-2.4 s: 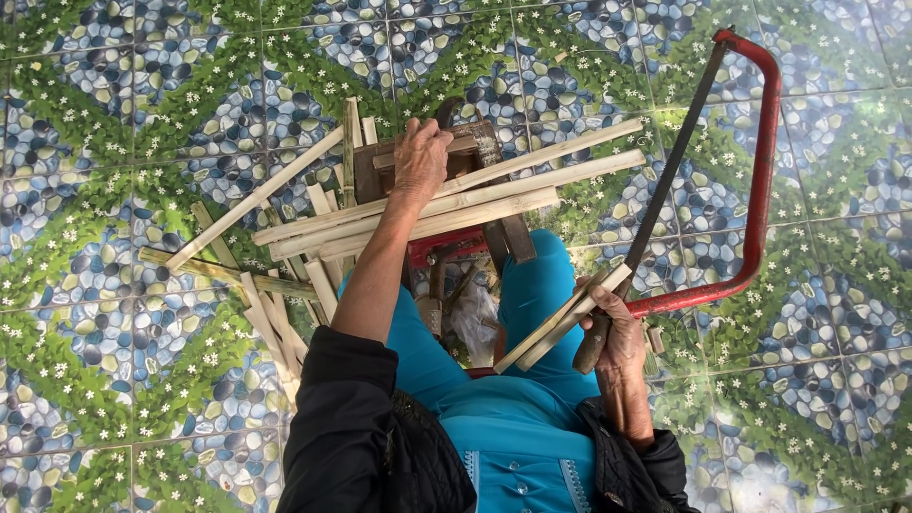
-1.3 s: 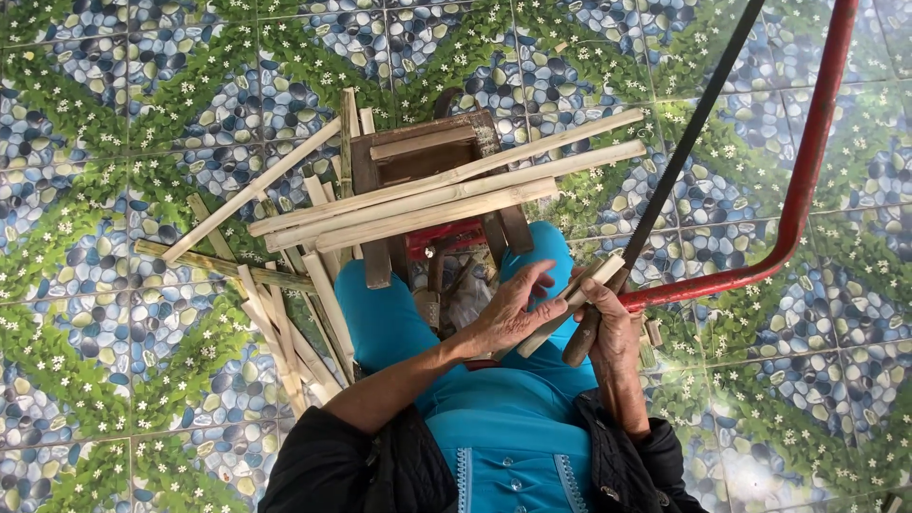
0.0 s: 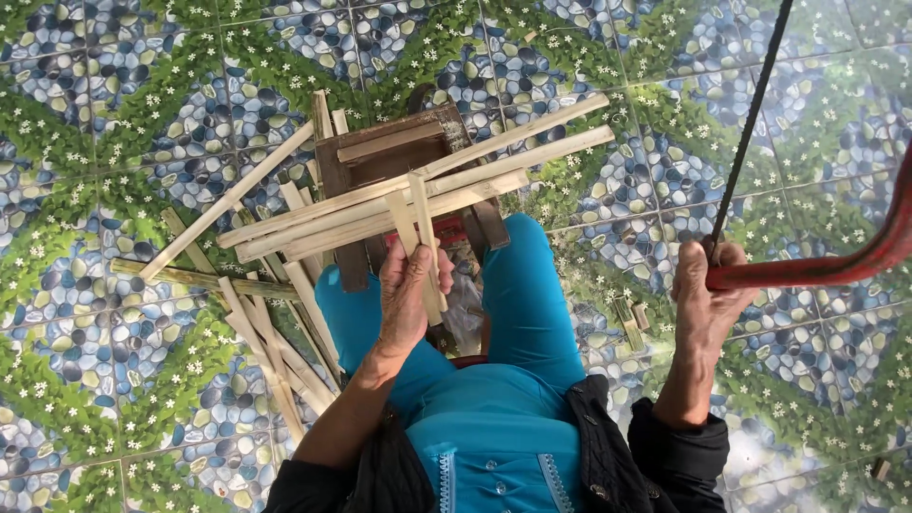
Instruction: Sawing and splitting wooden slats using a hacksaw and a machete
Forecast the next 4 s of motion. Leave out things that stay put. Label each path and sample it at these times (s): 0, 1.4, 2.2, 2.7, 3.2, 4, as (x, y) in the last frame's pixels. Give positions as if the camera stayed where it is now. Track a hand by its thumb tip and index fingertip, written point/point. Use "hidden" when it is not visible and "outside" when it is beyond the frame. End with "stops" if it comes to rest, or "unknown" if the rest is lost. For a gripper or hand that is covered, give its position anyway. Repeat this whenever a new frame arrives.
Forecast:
red hacksaw: (841, 264) (294, 253) (315, 300) (338, 315) (337, 329) (373, 268)
short wide pale slat: (426, 235) (88, 441) (396, 113) (381, 95) (377, 91) (387, 100)
short narrow pale slat: (412, 249) (79, 420) (381, 103) (363, 91) (359, 85) (374, 94)
left hand: (422, 255)/(437, 241) (126, 408)/(132, 394) (381, 118)/(372, 131) (364, 107)/(360, 122) (358, 101)/(357, 114) (368, 116)/(365, 118)
right hand: (693, 247)/(699, 272) (525, 302)/(526, 291) (486, 216)/(488, 213) (507, 228)/(518, 219) (527, 230)/(515, 224) (538, 189)/(548, 186)

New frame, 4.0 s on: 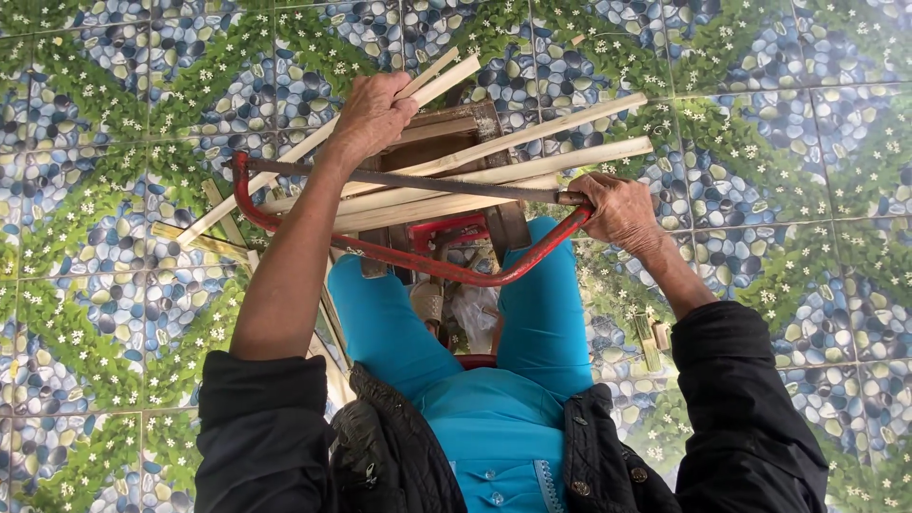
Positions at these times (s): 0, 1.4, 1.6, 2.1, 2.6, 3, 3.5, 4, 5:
red hacksaw: (392, 258) (375, 386) (380, 357) (423, 291) (427, 271) (429, 243) (439, 238) (447, 230) (431, 228)
short brown slat: (432, 131) (432, 131) (432, 131) (432, 131) (432, 131) (432, 131) (432, 131) (432, 131) (407, 131)
short wide pale slat: (425, 94) (426, 95) (429, 97) (433, 108) (431, 119) (420, 124) (423, 117) (433, 117) (382, 109)
short narrow pale slat: (412, 87) (411, 90) (414, 91) (417, 103) (416, 114) (405, 120) (409, 112) (422, 111) (365, 103)
left hand: (404, 108)/(401, 110) (412, 102)/(406, 114) (412, 100)/(404, 116) (415, 113)/(406, 127) (422, 128)/(419, 134) (412, 131)/(407, 139) (416, 125)/(417, 133) (426, 123)/(429, 123) (375, 112)/(380, 107)
right hand: (565, 198)/(575, 195) (522, 305)/(522, 299) (523, 293)/(529, 292) (575, 246)/(574, 241) (565, 219)/(564, 206) (569, 213)/(562, 208) (553, 217)/(556, 202) (558, 222)/(543, 209) (450, 133)/(455, 120)

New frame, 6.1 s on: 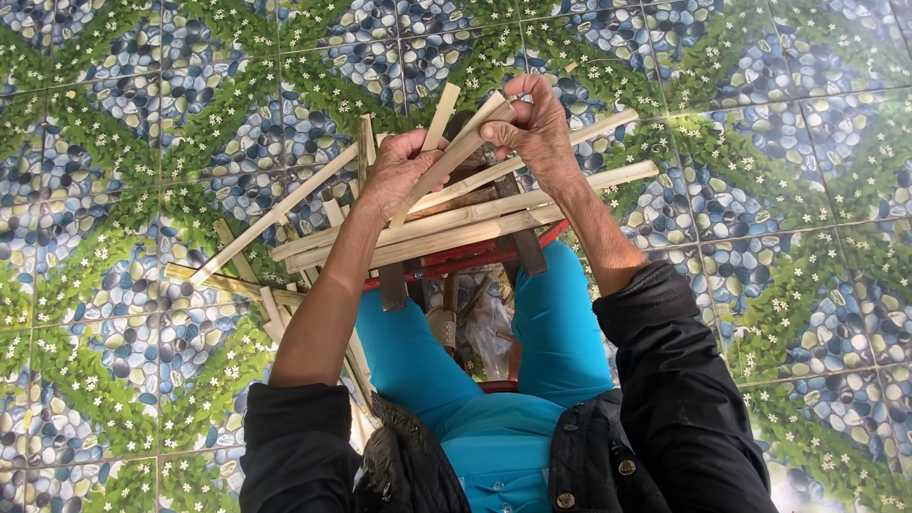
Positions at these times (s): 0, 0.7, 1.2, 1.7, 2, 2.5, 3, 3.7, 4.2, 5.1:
short brown slat: (453, 157) (467, 164) (475, 164) (488, 162) (489, 163) (488, 160) (488, 167) (487, 174) (497, 181) (498, 131)
short wide pale slat: (453, 143) (464, 152) (470, 162) (487, 158) (490, 156) (487, 155) (482, 161) (480, 170) (483, 173) (437, 154)
short narrow pale slat: (428, 147) (439, 157) (444, 165) (458, 173) (458, 176) (460, 171) (461, 173) (456, 174) (458, 178) (425, 148)
left hand: (443, 151)/(451, 145) (458, 162)/(464, 144) (461, 164)/(472, 153) (475, 174)/(488, 158) (475, 178)/(489, 162) (470, 177)/(483, 169) (476, 185)/(481, 168) (470, 186)/(477, 167) (474, 189)/(481, 172) (421, 158)/(430, 149)
right hand: (484, 127)/(506, 95) (482, 131)/(483, 112) (501, 118)/(504, 120) (510, 115)/(519, 118) (511, 120)/(519, 121) (506, 126)/(515, 125) (508, 127)/(510, 126) (511, 137)/(516, 117) (502, 148)/(507, 142) (538, 105)/(533, 104)

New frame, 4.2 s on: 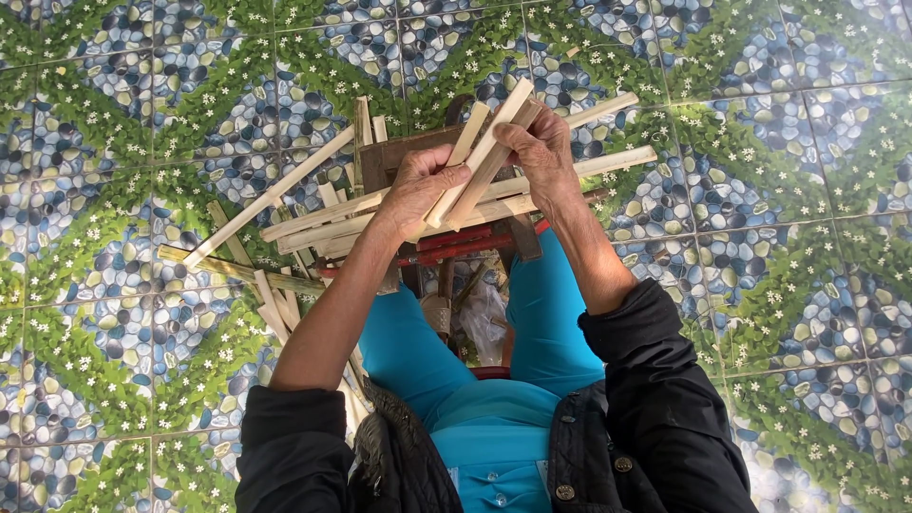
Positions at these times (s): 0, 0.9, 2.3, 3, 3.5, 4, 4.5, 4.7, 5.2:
short brown slat: (493, 162) (496, 114) (522, 125) (519, 136) (453, 151) (407, 150) (503, 287) (472, 327) hidden
short wide pale slat: (479, 152) (433, 139) (435, 137) stops
short narrow pale slat: (455, 160) (422, 131) (402, 117) (420, 167) stops
left hand: (470, 171)/(478, 154) (418, 141)/(427, 132) (409, 123)/(420, 111) (417, 185)/(426, 175) (470, 166)/(461, 125) (412, 136)/(433, 128) (515, 304)/(521, 305) (494, 312)/(500, 313) (447, 281)/(437, 280)
right hand: (499, 128)/(504, 122) (538, 87)/(533, 86) (563, 105)/(556, 103) (559, 120)/(553, 118) (506, 147)/(505, 142) (485, 226)/(480, 211) (474, 330)/(477, 326) (487, 304)/(483, 299) (485, 304)/(479, 298)

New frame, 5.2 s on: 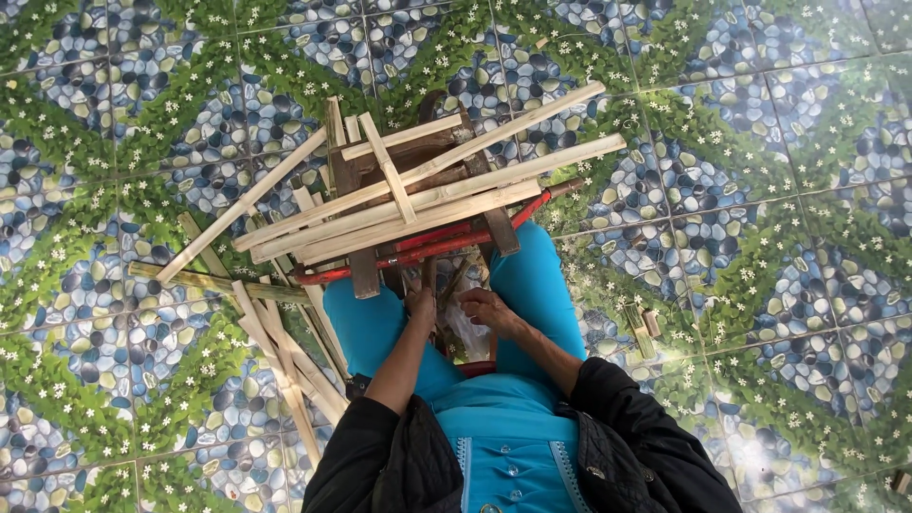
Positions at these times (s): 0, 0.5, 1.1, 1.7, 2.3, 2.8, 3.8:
hooked machete with wooden handle: (429, 276) (429, 276) (429, 276) (429, 276) (429, 276) (429, 276) (466, 296)
left hand: (426, 282)/(416, 282) (429, 277)/(418, 282) (438, 277)/(436, 281) (434, 279)/(431, 294) (428, 280)/(430, 283) (429, 291)/(430, 294) (456, 316)/(439, 322)

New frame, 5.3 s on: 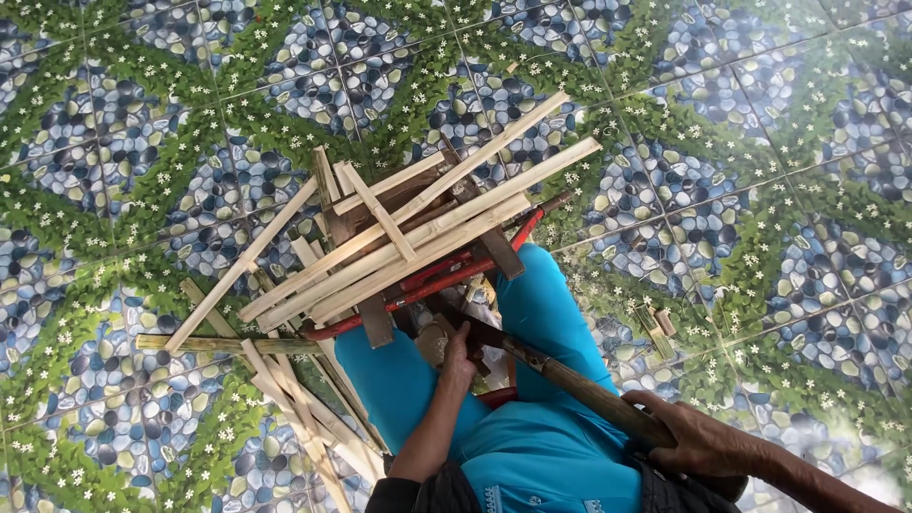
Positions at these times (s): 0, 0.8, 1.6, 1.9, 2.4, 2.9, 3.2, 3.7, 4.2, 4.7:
hooked machete with wooden handle: (527, 355) (557, 385) (466, 321) (498, 274) (484, 259) (461, 264) (461, 264) (460, 271) (458, 270) (454, 265)
short brown slat: (453, 336) (464, 368) (438, 346) (353, 241) (359, 197) (356, 205) (355, 208) (376, 209) hidden hidden
left hand: (468, 320)/(472, 327) (503, 377)/(494, 390) (459, 372)/(462, 367) (354, 248)/(385, 230) (352, 179)/(394, 188) (368, 191)/(382, 187) (375, 195)/(385, 188) (373, 209)/(376, 241) (366, 204)/(386, 232) (373, 183)/(381, 211)
right hand: (651, 451)/(622, 408) (598, 411)/(588, 389) (458, 343)/(454, 320) (454, 238)/(433, 232) (427, 212)/(418, 163) (396, 244)/(403, 152) (397, 239)/(402, 159) (390, 258)/(393, 170) (387, 262)/(385, 178) (378, 254)/(372, 159)

